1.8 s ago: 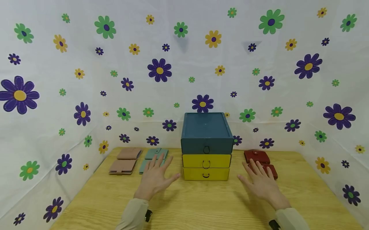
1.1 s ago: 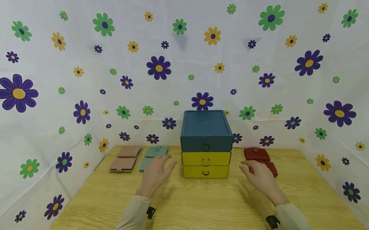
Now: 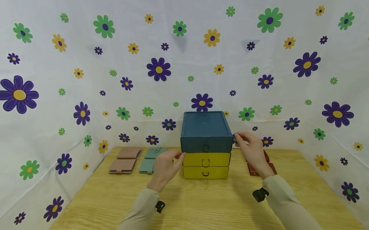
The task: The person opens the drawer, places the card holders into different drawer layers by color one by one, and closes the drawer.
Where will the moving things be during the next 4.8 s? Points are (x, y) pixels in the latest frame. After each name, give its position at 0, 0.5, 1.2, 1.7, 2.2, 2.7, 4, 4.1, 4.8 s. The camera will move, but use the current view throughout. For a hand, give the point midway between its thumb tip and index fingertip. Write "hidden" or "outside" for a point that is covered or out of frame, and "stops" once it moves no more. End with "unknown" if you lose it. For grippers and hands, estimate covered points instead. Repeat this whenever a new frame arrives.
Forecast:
dark blue drawer: (206, 145) (206, 145) (206, 145) (206, 145) (206, 145) (207, 146) (209, 155) stops
left hand: (179, 152) (186, 152) (194, 150) (198, 151) (200, 151) (201, 153) (203, 171) (203, 171) (204, 176)
right hand: (226, 133) (221, 128) stops

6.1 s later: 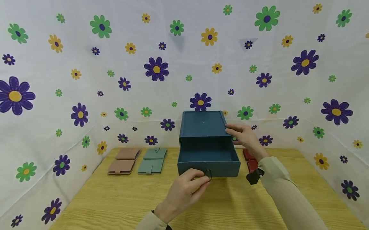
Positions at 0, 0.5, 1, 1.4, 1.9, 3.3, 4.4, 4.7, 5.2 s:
left hand: (203, 179) (198, 174) (181, 169) (169, 167) (159, 164) (147, 164) (149, 169) stops

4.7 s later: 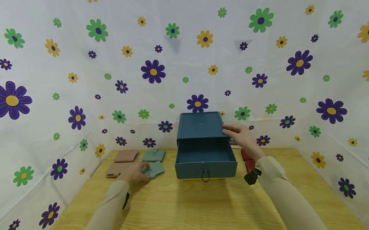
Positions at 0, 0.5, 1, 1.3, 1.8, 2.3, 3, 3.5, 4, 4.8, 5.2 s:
mint green card holder: (153, 169) (153, 170) (153, 170) (153, 170) (153, 172) (153, 171) (151, 172) (152, 173) (150, 171) (151, 161) (153, 156)
left hand: (147, 172) (146, 173) (146, 173) (146, 173) (146, 174) (146, 172) (144, 170) (144, 172) (141, 170) (143, 160) (146, 155)

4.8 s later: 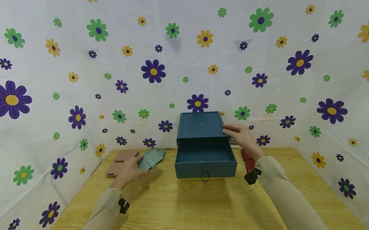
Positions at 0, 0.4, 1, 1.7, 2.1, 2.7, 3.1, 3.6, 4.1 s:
mint green card holder: (150, 160) (153, 155) (153, 148) (155, 141) (160, 138) (174, 140) (183, 146) (191, 148) (193, 147)
left hand: (143, 160) (146, 155) (144, 149) (147, 142) (153, 139) (164, 141) (174, 145) (180, 148) (183, 150)

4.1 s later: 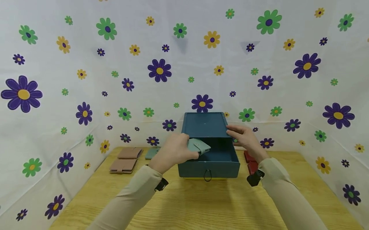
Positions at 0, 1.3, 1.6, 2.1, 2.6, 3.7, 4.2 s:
left hand: (187, 150) (192, 147) (189, 141) (184, 136) (179, 138) (167, 139) (157, 146)

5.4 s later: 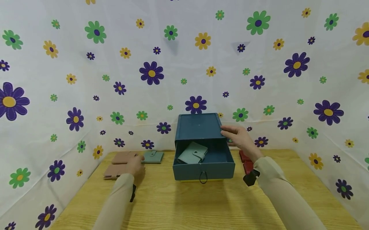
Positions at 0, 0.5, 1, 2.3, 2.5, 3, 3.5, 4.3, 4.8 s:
mint green card holder: (153, 157) (153, 157) (154, 160) (153, 163) (153, 163) (151, 161) (152, 156) (153, 146) (155, 142)
left hand: (141, 160) (143, 159) (146, 164) (147, 166) (147, 166) (145, 159) (146, 154) (148, 146) (150, 143)

